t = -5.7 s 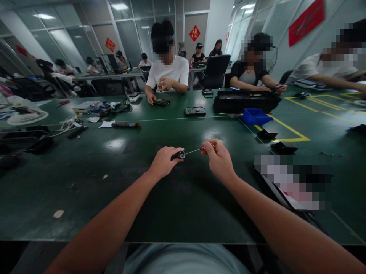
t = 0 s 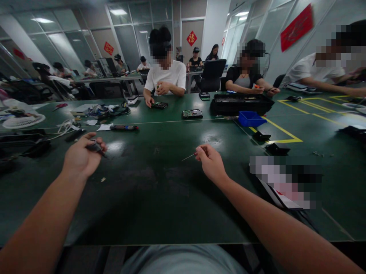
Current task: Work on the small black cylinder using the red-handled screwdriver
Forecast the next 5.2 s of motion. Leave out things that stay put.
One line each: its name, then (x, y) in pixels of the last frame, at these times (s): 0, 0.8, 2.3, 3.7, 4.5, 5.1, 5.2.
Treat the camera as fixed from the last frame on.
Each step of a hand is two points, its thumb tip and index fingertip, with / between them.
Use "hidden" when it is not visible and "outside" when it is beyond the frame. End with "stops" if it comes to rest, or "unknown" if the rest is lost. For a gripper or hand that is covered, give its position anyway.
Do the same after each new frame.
red-handled screwdriver: (195, 154) (197, 162) (193, 152) (193, 152) (195, 148) stops
small black cylinder: (95, 147) (173, 156) (175, 157) stops
left hand: (97, 144)/(95, 135) (176, 158)/(179, 149) (178, 161)/(181, 152) stops
right hand: (197, 147)/(196, 153) (196, 145)/(197, 155) (195, 146)/(197, 156) (194, 143)/(191, 149) (201, 139)/(197, 143) stops

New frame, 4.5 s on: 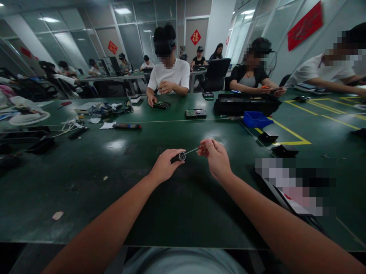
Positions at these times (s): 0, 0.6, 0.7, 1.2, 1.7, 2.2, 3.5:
small black cylinder: (179, 158) (179, 158) (179, 157) (180, 159) (180, 158) (180, 158) (172, 150)
left hand: (182, 161)/(186, 151) (183, 161)/(186, 151) (183, 161)/(186, 151) (183, 162)/(186, 152) (183, 162)/(186, 152) (182, 162)/(186, 152) (178, 152)/(176, 144)
right hand: (206, 138)/(201, 143) (207, 138)/(203, 143) (206, 139)/(202, 143) (201, 146)/(198, 148) (203, 144)/(200, 147) stops

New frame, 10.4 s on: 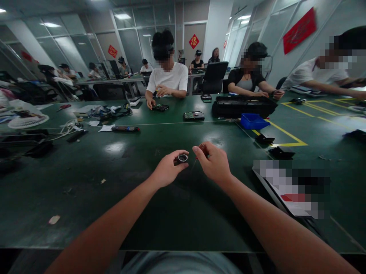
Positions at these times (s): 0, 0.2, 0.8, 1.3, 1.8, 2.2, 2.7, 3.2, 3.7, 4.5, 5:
red-handled screwdriver: (197, 158) (201, 157) (197, 153) (197, 156) (194, 155) (193, 157) (195, 152) (199, 150) (195, 154) (194, 155) (195, 151)
right hand: (195, 147)/(199, 155) (201, 145)/(201, 152) (200, 148)/(198, 149) (191, 152)/(201, 161) (194, 155)/(191, 153) (195, 153)/(189, 150) (200, 144)/(195, 147) (205, 141)/(200, 145) (193, 148)/(198, 156) (197, 150)/(191, 147) (200, 144)/(196, 147)

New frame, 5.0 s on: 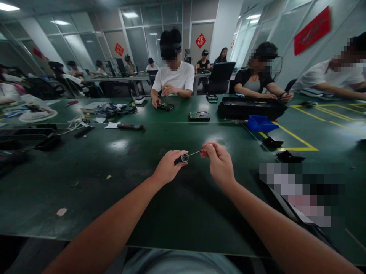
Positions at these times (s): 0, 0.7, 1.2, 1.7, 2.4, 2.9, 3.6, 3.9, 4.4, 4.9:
right hand: (207, 144)/(203, 147) (207, 145)/(203, 147) (203, 150)/(201, 150) (203, 149)/(199, 150) (206, 142)/(204, 149) (206, 144)/(203, 147) (198, 153)/(197, 153) (200, 149)/(198, 153) (202, 149)/(200, 148) (208, 142)/(205, 148)

